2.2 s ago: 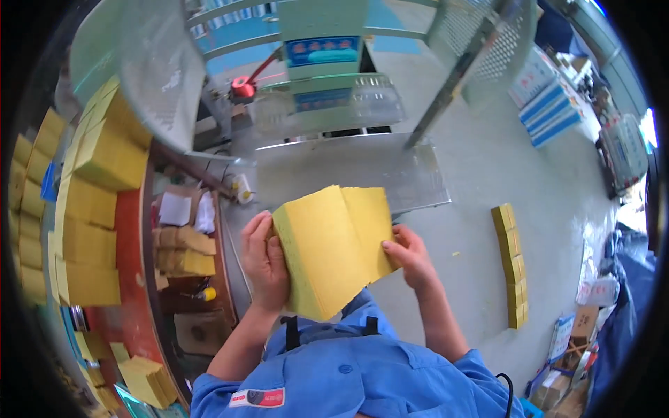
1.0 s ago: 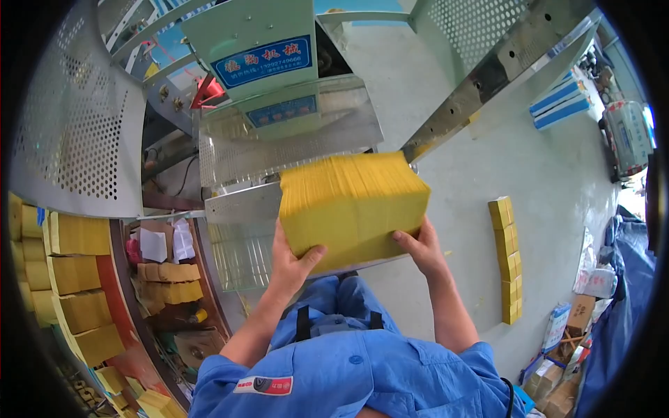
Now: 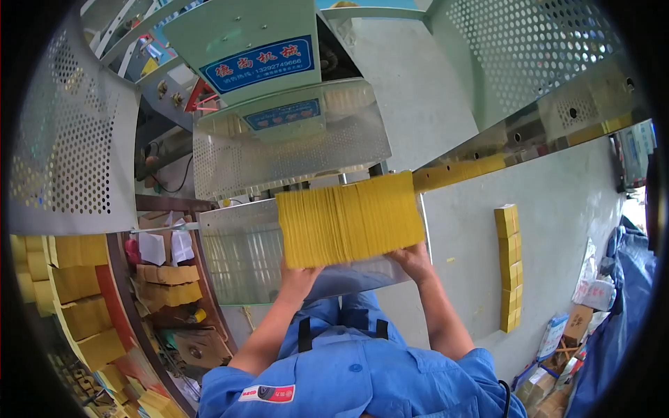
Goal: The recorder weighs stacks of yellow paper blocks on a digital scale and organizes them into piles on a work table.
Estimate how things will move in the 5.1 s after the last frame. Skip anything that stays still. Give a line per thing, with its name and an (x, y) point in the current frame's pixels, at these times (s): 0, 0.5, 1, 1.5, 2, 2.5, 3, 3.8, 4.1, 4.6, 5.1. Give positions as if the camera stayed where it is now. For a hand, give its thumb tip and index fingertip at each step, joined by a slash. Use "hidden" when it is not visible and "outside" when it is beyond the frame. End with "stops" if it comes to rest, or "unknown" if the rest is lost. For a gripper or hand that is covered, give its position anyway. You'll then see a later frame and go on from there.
stack of yellow paper: (350, 219) (345, 244) (351, 209) (356, 205) (349, 211) stops
left hand: (328, 262)/(318, 250) (310, 265)/(294, 248) (320, 235)/(311, 218) (325, 227)/(312, 208) (259, 271)/(231, 255) (185, 333)/(174, 326) (163, 302)/(160, 297) (158, 255)/(156, 252) (156, 251)/(157, 249) (154, 252)/(158, 252) (156, 252)/(160, 254)
right hand: (382, 248)/(387, 225) (390, 239)/(401, 220) (395, 213)/(402, 201) (410, 223)/(422, 196) (330, 242)/(321, 218) (185, 288)/(174, 274) (157, 267)/(154, 257) (160, 240)/(160, 232) (159, 239)/(159, 236) stops

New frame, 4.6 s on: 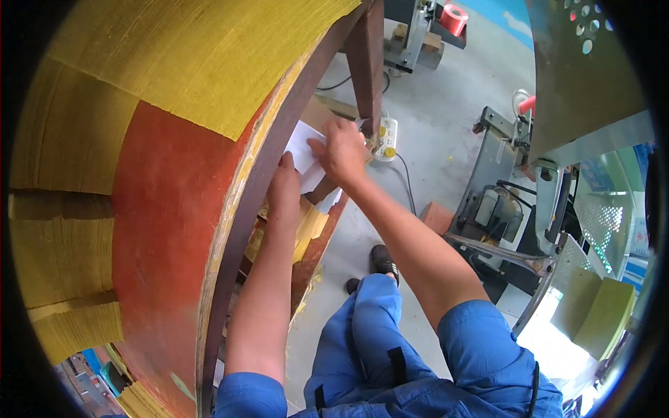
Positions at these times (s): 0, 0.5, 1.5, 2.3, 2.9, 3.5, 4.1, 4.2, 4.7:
white paper sheet: hidden hidden (314, 173) (324, 149) (400, 332) hidden (596, 300) (592, 300) (546, 296)
white paper sheet: hidden hidden hidden hidden (440, 304) hidden (610, 347) (606, 338) hidden
left hand: (287, 155)/(290, 159) (289, 157)/(292, 164) (296, 149)/(292, 146) (298, 173)/(296, 168) (396, 380)/(390, 375) unknown
right hand: (313, 142)/(323, 133) (309, 144)/(317, 137) (312, 145)/(311, 143) (303, 157)/(308, 158) (425, 345)/(411, 336) unknown

